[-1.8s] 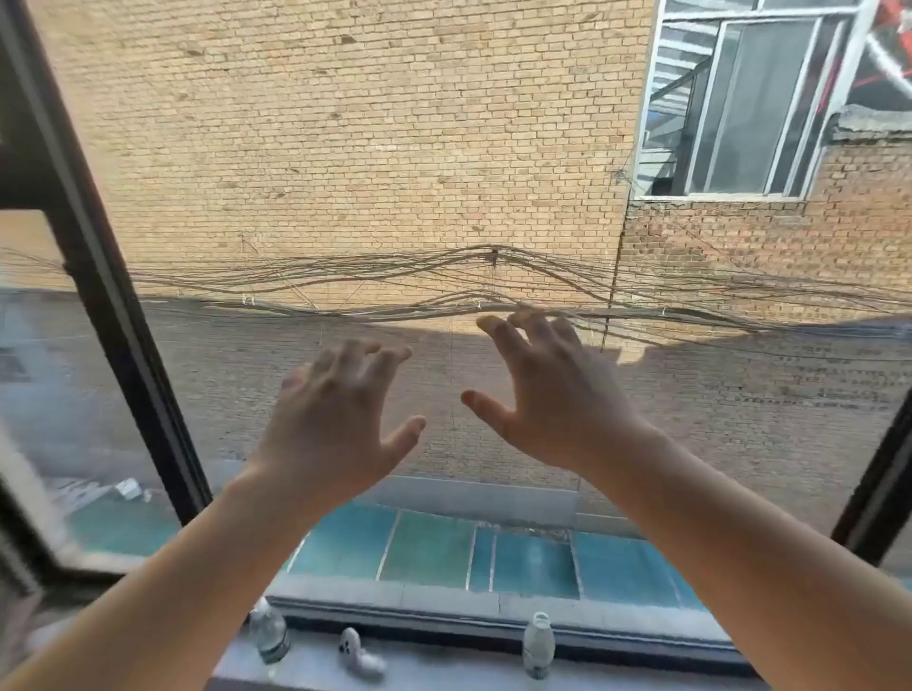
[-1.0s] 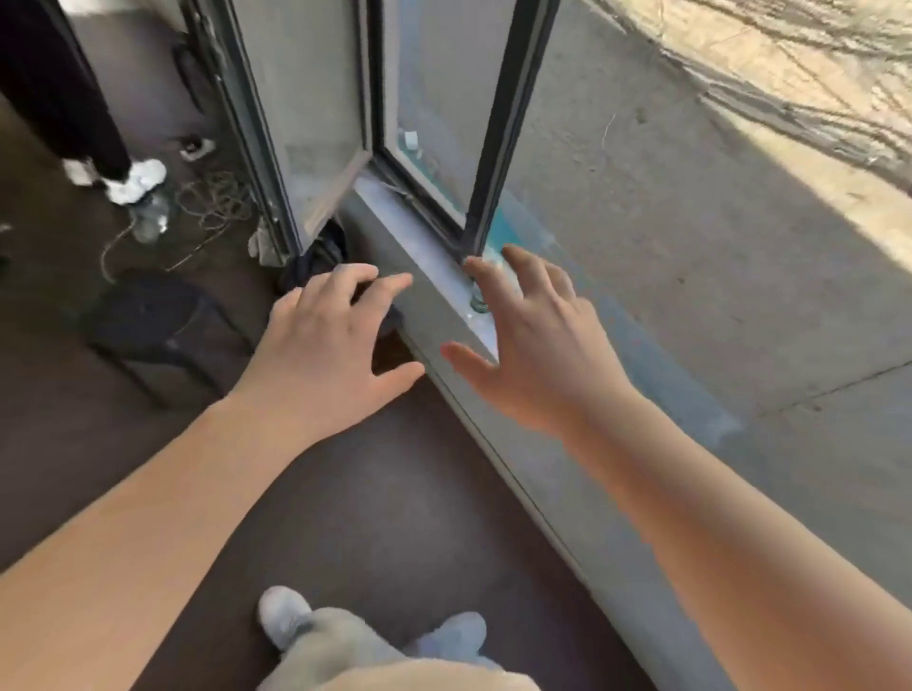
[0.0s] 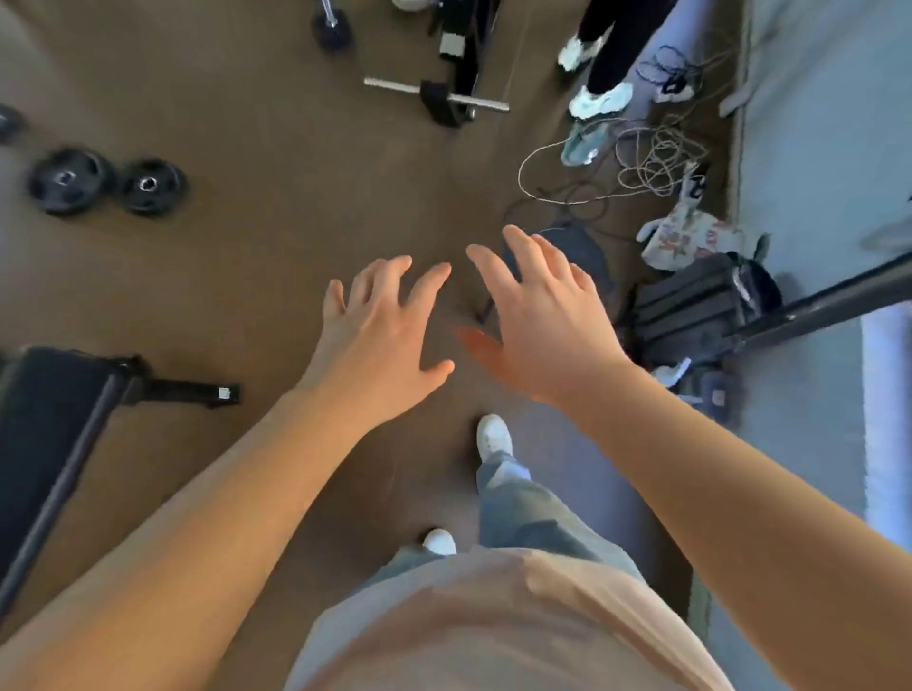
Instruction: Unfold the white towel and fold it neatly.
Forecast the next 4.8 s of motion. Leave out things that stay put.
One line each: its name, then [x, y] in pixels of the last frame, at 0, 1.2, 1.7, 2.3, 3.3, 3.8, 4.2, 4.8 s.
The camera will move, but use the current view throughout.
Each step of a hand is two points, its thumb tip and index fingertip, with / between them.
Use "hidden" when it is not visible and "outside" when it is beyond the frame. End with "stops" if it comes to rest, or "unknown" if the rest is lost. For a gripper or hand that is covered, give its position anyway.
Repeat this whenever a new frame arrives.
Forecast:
left hand: [449, 364]/[434, 261] outside outside outside outside outside outside outside
right hand: [460, 335]/[482, 249] outside outside outside outside outside outside outside

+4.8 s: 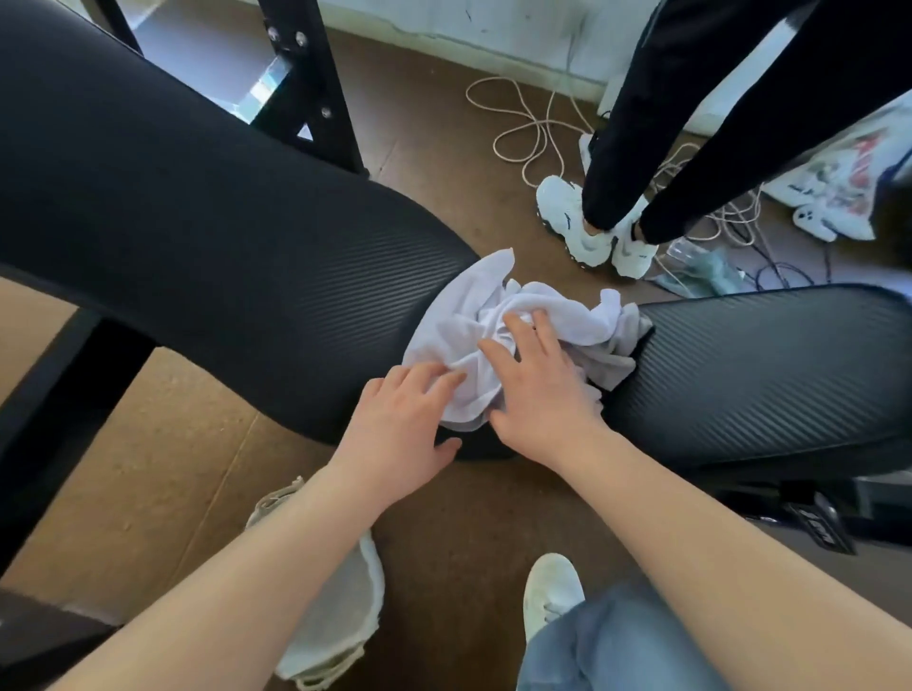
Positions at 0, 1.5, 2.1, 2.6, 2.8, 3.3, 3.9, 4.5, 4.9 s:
white towel: [477, 325] [439, 352] [413, 433] [404, 448] [404, 427] [387, 407] [274, 372] [291, 288] [294, 276]
grey cloth: [613, 356] [508, 493] [578, 647] [497, 677] stops
left hand: [459, 439]/[458, 372] [309, 318]/[336, 295] [245, 403]/[258, 341] [367, 389]/[374, 406] [363, 378]/[352, 354] [36, 391]/[106, 289] outside outside [113, 128]/[75, 28]
right hand: [488, 396]/[483, 333] [564, 322]/[552, 303] [562, 356]/[527, 342] [428, 450]/[451, 441] [452, 385]/[469, 395] [492, 284]/[479, 281] [511, 256]/[489, 257] [472, 189]/[461, 192] [452, 235]/[453, 203]

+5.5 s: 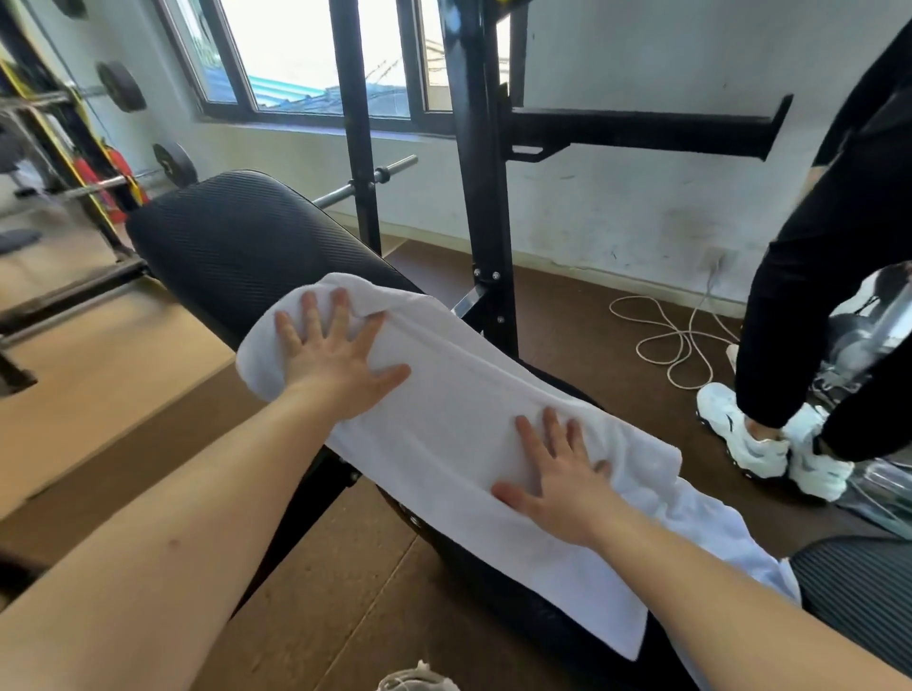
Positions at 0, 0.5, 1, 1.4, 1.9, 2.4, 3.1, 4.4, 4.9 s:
white towel: [456, 427] [435, 442] [423, 430] [426, 420] [430, 420] [482, 465] [556, 538] [572, 520] [594, 542]
left hand: [407, 359]/[374, 301] [390, 335]/[357, 304] [367, 357]/[330, 304] [337, 335]/[315, 302] [265, 311]/[262, 303] [335, 305]/[336, 298] [507, 454]/[501, 461] [621, 628]/[609, 611] [565, 575]/[557, 553]
right hand: [496, 484]/[521, 414] [442, 387]/[454, 357] [349, 297]/[359, 263] [379, 279]/[391, 263] [386, 268]/[363, 267] [453, 306]/[440, 284] [630, 418]/[620, 417] [694, 455]/[686, 448] [656, 466]/[644, 443]

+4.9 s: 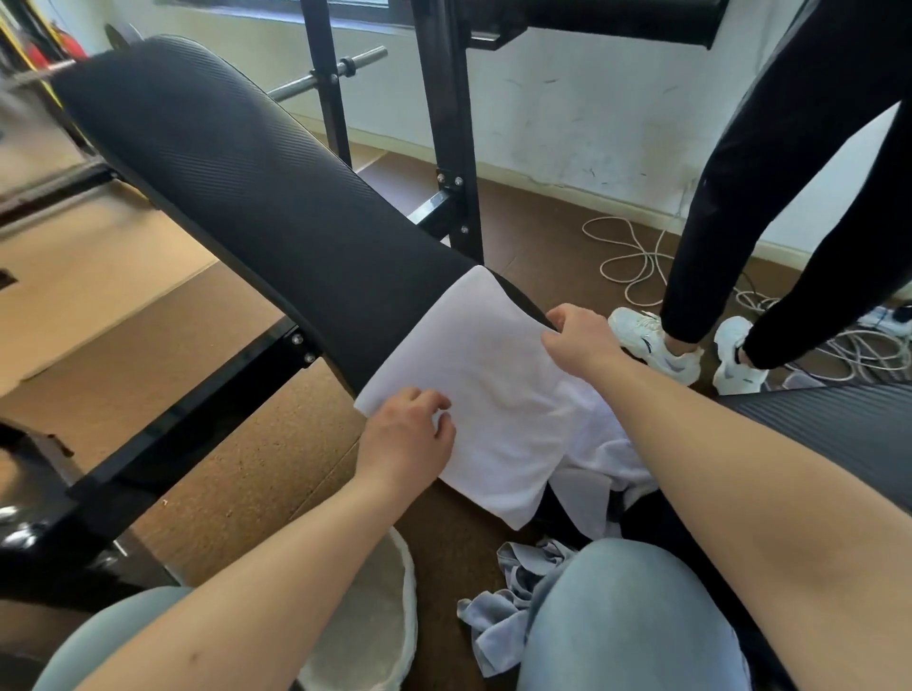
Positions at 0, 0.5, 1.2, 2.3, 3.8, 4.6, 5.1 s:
white towel: [484, 392] [466, 396] [407, 401] [334, 498] [360, 537] [359, 512] [359, 515]
left hand: [448, 407]/[447, 395] [375, 392]/[361, 402] [246, 351]/[253, 342] [160, 422]/[176, 415] [344, 458]/[336, 469] [271, 429]/[275, 431] [259, 449]/[253, 439]
right hand: [549, 335]/[547, 320] [469, 283]/[480, 292] [504, 266]/[508, 249] [488, 407]/[475, 398] [379, 510]/[376, 502] [463, 504]/[449, 490] [459, 485]/[447, 476]

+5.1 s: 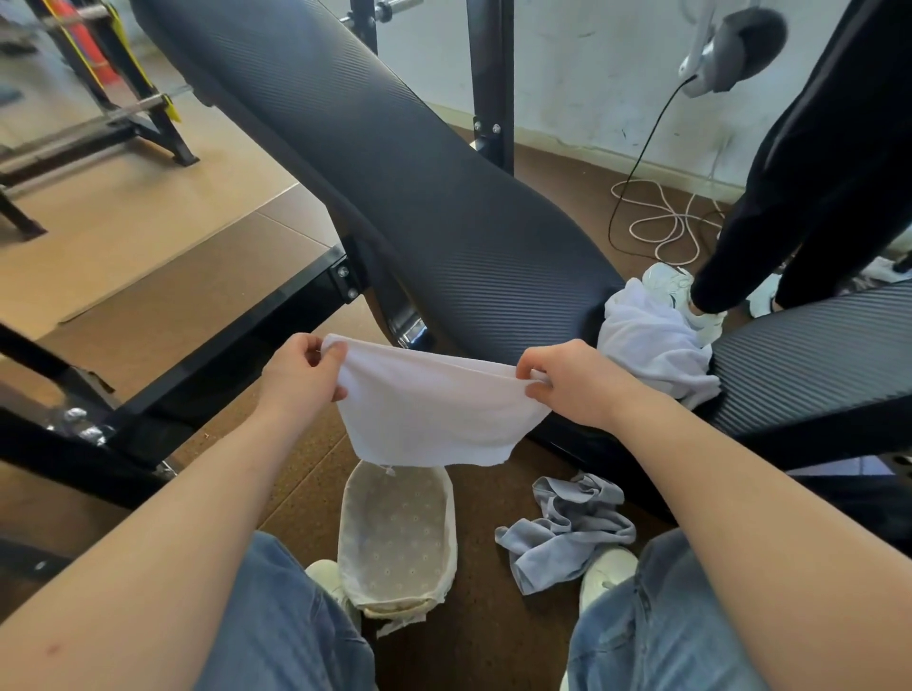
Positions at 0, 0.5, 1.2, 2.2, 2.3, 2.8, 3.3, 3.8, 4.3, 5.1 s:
white towel: [432, 406] [429, 408] [431, 410] [444, 398] [438, 400] [444, 421] [446, 434] [438, 443] [454, 434] [456, 468]
left hand: [337, 338]/[327, 334] [338, 344]/[330, 339] [343, 345]/[338, 336] [337, 339]/[336, 334] [332, 337]/[332, 336] [399, 341]/[393, 345] [445, 368]/[445, 363] [435, 369]/[437, 363] [427, 374]/[402, 349] [388, 423]/[398, 414]
right hand: [529, 380]/[516, 374] [527, 391]/[518, 390] [535, 401]/[523, 395] [547, 341]/[552, 347] [541, 341]/[547, 348] [480, 337]/[477, 351] [448, 362]/[452, 360] [435, 373]/[440, 368] [450, 389]/[449, 383] [474, 423]/[471, 418]

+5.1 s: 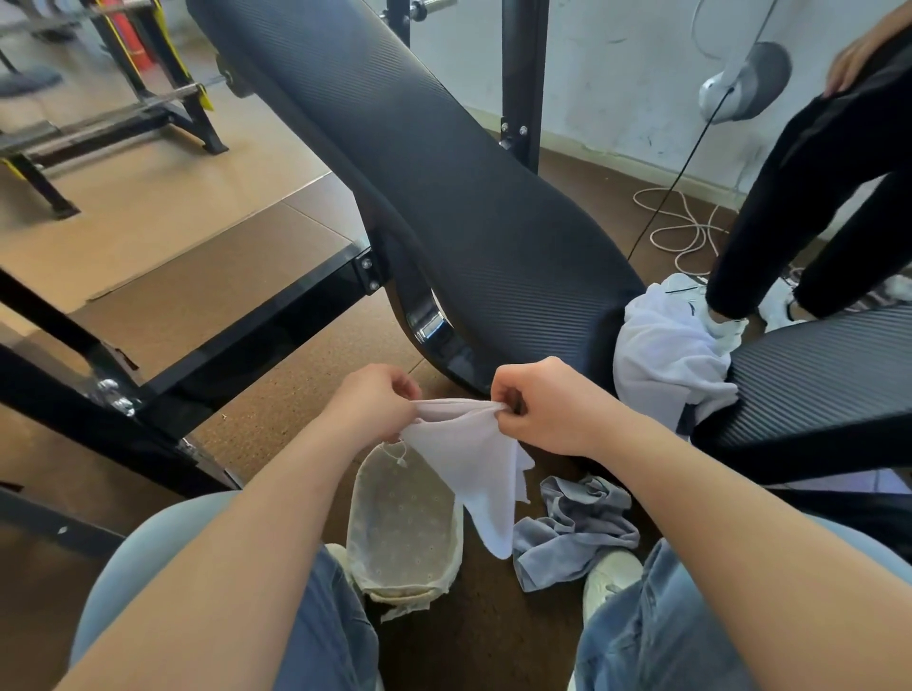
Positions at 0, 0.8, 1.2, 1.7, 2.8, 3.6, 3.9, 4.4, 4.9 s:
white towel: [475, 456] [480, 452] [473, 440] [477, 451] [476, 444] [471, 409] [474, 408] [486, 388] [472, 406]
left hand: [409, 409]/[420, 401] [437, 411]/[438, 405] [433, 414]/[429, 403] [435, 399]/[425, 399] [433, 406]/[434, 403] [452, 363]/[446, 358] [439, 350]/[438, 354] [445, 364]/[445, 328] [442, 386]/[436, 363]
right hand: [494, 413]/[492, 408] [527, 400]/[523, 396] [520, 408]/[516, 403] [510, 412]/[506, 404] [509, 400]/[503, 396] [511, 363]/[507, 352] [514, 364]/[506, 352] [540, 327]/[535, 315] [513, 381]/[505, 362]

